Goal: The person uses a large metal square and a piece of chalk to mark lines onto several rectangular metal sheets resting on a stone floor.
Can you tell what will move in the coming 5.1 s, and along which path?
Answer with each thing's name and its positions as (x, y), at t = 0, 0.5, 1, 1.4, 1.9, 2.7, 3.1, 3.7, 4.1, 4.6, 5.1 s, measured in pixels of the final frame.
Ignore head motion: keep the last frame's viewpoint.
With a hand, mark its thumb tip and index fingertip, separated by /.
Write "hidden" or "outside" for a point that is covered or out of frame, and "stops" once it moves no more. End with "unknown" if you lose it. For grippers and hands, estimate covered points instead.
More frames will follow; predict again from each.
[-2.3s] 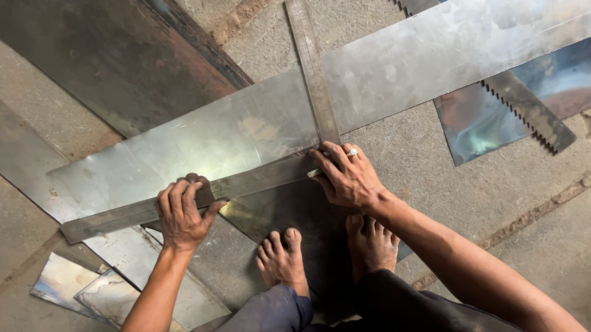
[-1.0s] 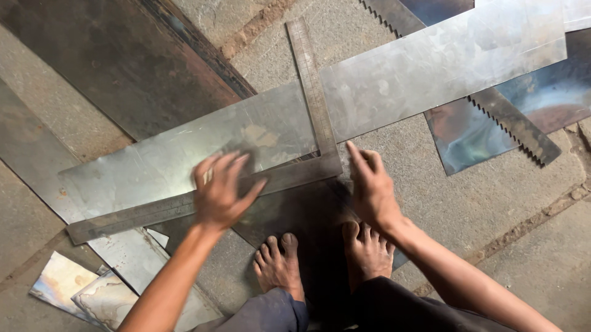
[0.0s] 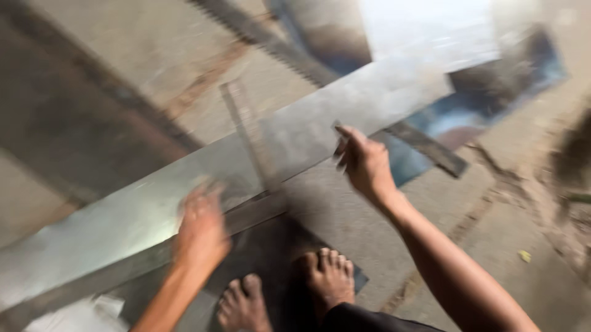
L-shaped metal square: (238, 219) (218, 232) (233, 187) (228, 182) (226, 190) (225, 196) (229, 192) (227, 196) (223, 197) (230, 197) (190, 282)
long wide silver metal sheet: (226, 171) (242, 173) (127, 225) stops
small white chalk stick: hidden (453, 90) (356, 127) (267, 161) (279, 186) hidden hidden hidden hidden hidden hidden
left hand: (225, 232)/(215, 190) (182, 265)/(171, 239) (209, 208)/(195, 191) (199, 211)/(188, 188) (200, 216)/(189, 196) (204, 220)/(193, 199) (205, 218)/(195, 197) (205, 220)/(195, 199) (204, 222)/(193, 201) (209, 225)/(197, 205) (170, 318)/(134, 292)
right hand: (351, 149)/(346, 129) (426, 98)/(440, 104) (268, 180)/(277, 151) (268, 177)/(272, 146) (284, 191)/(278, 173) (274, 193)/(275, 192) (288, 189)/(281, 180) (294, 222)/(293, 221) (260, 203)/(253, 195) (273, 230)/(271, 213) (254, 259)/(244, 232)

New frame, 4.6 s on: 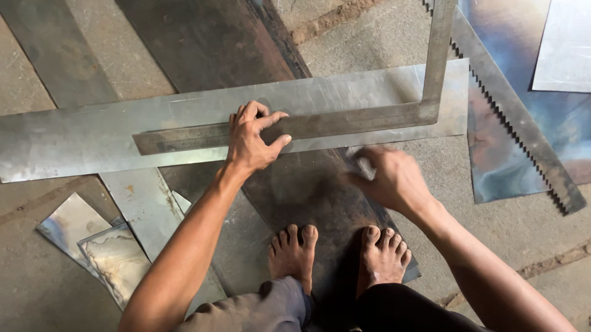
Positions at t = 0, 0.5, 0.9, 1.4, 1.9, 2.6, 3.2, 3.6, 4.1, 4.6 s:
L-shaped metal square: (319, 124) (251, 188) (251, 186) (251, 183) (259, 176) (268, 182) (275, 180) (265, 173) (274, 174) (287, 178)
small white chalk stick: hidden hidden (317, 183) (315, 176) (313, 169) (337, 176) (359, 170) hidden hidden hidden
left hand: (288, 144)/(284, 119) (221, 211)/(199, 175) (225, 203)/(203, 178) (328, 159)/(343, 102) (249, 197)/(231, 162) (220, 197)/(198, 174) (246, 192)/(222, 155) (356, 164)/(367, 99) (364, 165)/(368, 100) (260, 194)/(250, 170)
right hand: (350, 176)/(354, 158) (316, 194)/(318, 166) (319, 193)/(322, 165) (365, 146)/(367, 115) (325, 184)/(320, 157) (339, 191)/(343, 162) (362, 180)/(363, 155) (380, 154)/(386, 121) (390, 170)/(385, 139) (360, 184)/(355, 153)

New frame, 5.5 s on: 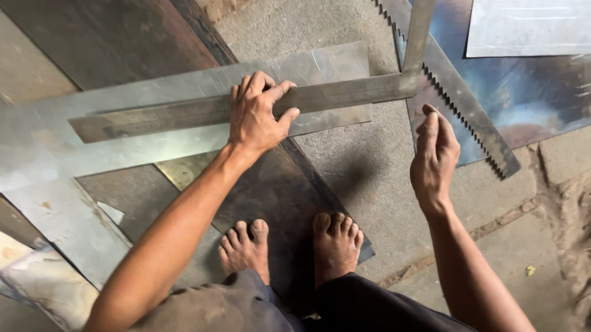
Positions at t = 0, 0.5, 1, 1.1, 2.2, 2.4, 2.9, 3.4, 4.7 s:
L-shaped metal square: (309, 98) (308, 93) (316, 94) (317, 94) (300, 40) (302, 41) (313, 40) (311, 35) (270, 164)
small white chalk stick: hidden (372, 124) (373, 124) (365, 109) hidden hidden hidden (362, 43) (336, 157)
left hand: (297, 115)/(292, 89) (297, 115)/(292, 86) (301, 114)/(298, 85) (301, 114)/(299, 85) (288, 62)/(280, 29) (291, 64)/(286, 30) (297, 62)/(292, 29) (295, 57)/(291, 24) (230, 181)/(208, 157)
right hand: (430, 118)/(424, 107) (371, 130)/(374, 117) (366, 124)/(369, 113) (368, 113)/(371, 104) (349, 171)/(348, 166) (346, 157)/(344, 153) (367, 75)/(364, 70) (371, 45)/(365, 40) (340, 171)/(341, 139)

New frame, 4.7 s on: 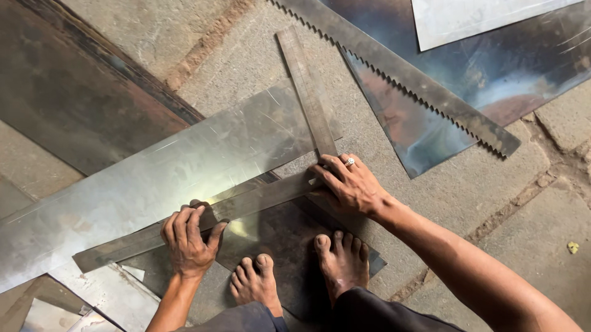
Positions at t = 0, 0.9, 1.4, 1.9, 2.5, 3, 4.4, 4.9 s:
L-shaped metal square: (255, 201) (252, 200) (208, 213) (225, 195) (255, 202) (226, 229) (184, 241) (402, 135)
long wide silver metal sheet: (152, 184) (152, 184) (152, 184) (152, 184) (152, 184) (115, 203) outside outside
small white chalk stick: (313, 181) (314, 179) hidden hidden (337, 138) hidden hidden (470, 307)
left hand: (225, 224)/(201, 208) (229, 223)/(204, 205) (311, 156)/(297, 105) (335, 146)/(315, 83) (257, 232)/(258, 182) (227, 247)/(208, 216) (271, 254)/(270, 222) (284, 282)/(263, 235)
right hand: (321, 192)/(313, 164) (325, 191)/(316, 161) (345, 145)/(341, 123) (342, 119)/(333, 85) (344, 143)/(335, 143) (309, 69)/(321, 70) (321, 249)/(312, 192) (422, 278)/(455, 284)

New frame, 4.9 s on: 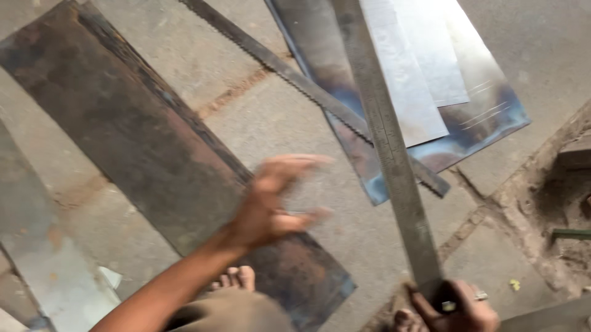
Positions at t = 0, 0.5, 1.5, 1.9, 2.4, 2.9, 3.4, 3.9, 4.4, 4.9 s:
L-shaped metal square: (395, 166) (395, 119) (356, 95) (347, 110) (335, 130) (367, 137) (376, 164) (373, 165) (416, 164) (419, 163)
narrow grey metal strip with rust spots: (32, 226) (32, 226) (52, 258) (72, 275) (37, 291) (84, 261) (130, 210) (114, 185) (183, 194) (183, 194)
small white chalk stick: (448, 306) hidden hidden hidden hidden hidden hidden hidden hidden (402, 220)
left hand: (319, 223)/(316, 177) (169, 313)/outside (166, 296)/(169, 289) (181, 292)/(196, 293) (183, 314)/(201, 313) (178, 311)/(189, 321) (148, 301)/(141, 322) (159, 257)/(139, 283) (285, 241)/(257, 237) (299, 242)/(270, 240)
right hand: (409, 282)/(435, 288) (385, 215)/(401, 224) (305, 278)/(298, 287) (301, 287)/(297, 304) (279, 275)/(279, 292) (388, 220)/(403, 223) (377, 211)/(395, 216) (376, 211)/(395, 220) (416, 198)/(435, 213) (395, 217)/(390, 205)

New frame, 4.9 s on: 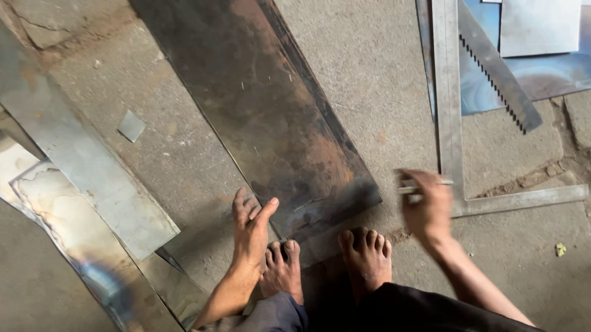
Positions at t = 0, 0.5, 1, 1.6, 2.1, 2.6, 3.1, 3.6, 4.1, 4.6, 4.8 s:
L-shaped metal square: (450, 115) (450, 115) (450, 115) (450, 115) (450, 115) (450, 115) (450, 115) (411, 106) (414, 110) (407, 110) (406, 133)
dark rusty metal sheet: (249, 92) (249, 92) (267, 114) (252, 85) (234, 32) (222, 1) outside (201, 1) outside outside (192, 2)
long toothed saw blade: (485, 55) (485, 55) (485, 55) (485, 55) (485, 55) (485, 55) outside outside outside outside outside
small white chalk stick: (409, 190) (356, 194) hidden hidden (393, 160) (507, 126) (499, 139) (492, 152) (485, 163) (463, 190) (454, 200)
left hand: (273, 203)/(241, 188) (269, 197)/(236, 184) (260, 204)/(239, 193) (276, 201)/(262, 189) (279, 178)/(277, 179) (257, 146)/(256, 147) (252, 144)/(246, 150) (251, 147)/(246, 148) (240, 152)/(234, 156) (249, 162)/(246, 162) (250, 167)/(236, 185)
right hand: (401, 184)/(400, 168) (351, 205)/(359, 184) (380, 152)/(380, 146) (368, 181)/(374, 175) (378, 170)/(385, 167) (492, 134)/(518, 114) (554, 107)/(573, 116) (437, 190)/(504, 156) (450, 183)/(505, 157) (450, 215)/(475, 176) (435, 222)/(462, 205)

